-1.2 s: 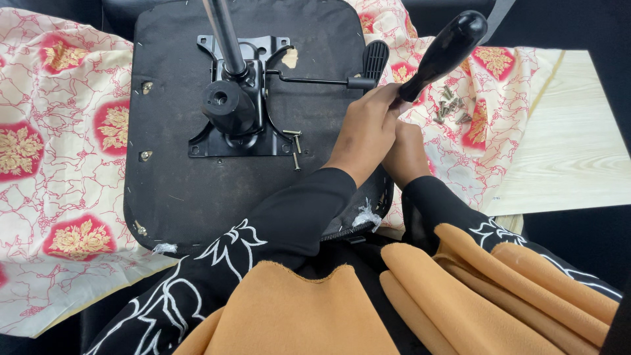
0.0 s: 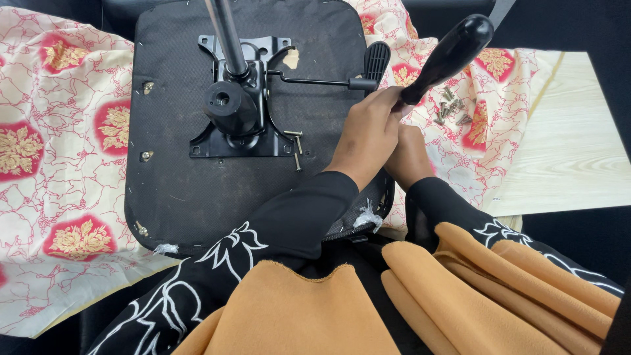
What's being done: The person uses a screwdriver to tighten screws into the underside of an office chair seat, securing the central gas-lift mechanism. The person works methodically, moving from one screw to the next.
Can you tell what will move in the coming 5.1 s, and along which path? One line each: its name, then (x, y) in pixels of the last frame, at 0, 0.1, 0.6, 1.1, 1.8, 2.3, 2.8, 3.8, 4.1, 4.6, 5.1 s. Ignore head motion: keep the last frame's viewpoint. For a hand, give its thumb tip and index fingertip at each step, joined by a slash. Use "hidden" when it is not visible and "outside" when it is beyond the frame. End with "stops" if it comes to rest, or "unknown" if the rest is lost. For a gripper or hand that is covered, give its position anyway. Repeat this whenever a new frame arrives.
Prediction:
black-handled screwdriver: (442, 63) (437, 61) (434, 59) (438, 57) (425, 57) (429, 50) (426, 54) (414, 48) (423, 52) (421, 56) (394, 61)
left hand: (400, 105)/(404, 91) (399, 105)/(404, 91) (401, 102)/(402, 89) (398, 101)/(402, 86) (400, 99)/(398, 91) (407, 103)/(398, 82) (393, 102)/(403, 64) (394, 94)/(392, 85) (392, 96)/(397, 70) (396, 98)/(397, 80) (403, 97)/(392, 88)
right hand: (376, 139)/(380, 134) (376, 139)/(380, 134) (376, 136)/(381, 131) (374, 134)/(377, 126) (380, 123)/(388, 112) (381, 121)/(385, 117) (384, 126)/(385, 117) (374, 126)/(382, 118) (372, 132)/(379, 119) (373, 127)/(381, 119) (376, 133)/(375, 118)

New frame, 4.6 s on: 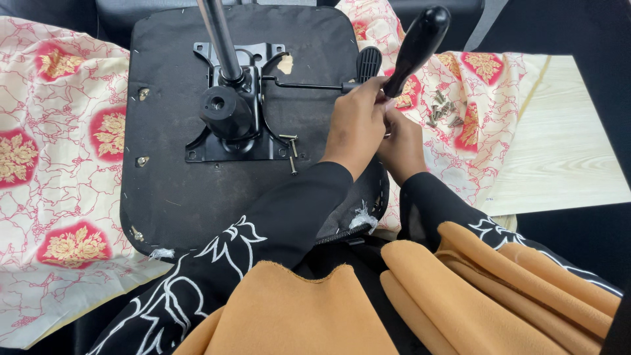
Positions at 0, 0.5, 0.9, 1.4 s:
black-handled screwdriver: (412, 56) (385, 62) (420, 70) (403, 54)
left hand: (388, 99)/(388, 81) (395, 98)/(383, 89) (399, 107)/(397, 73) (392, 99)/(383, 74)

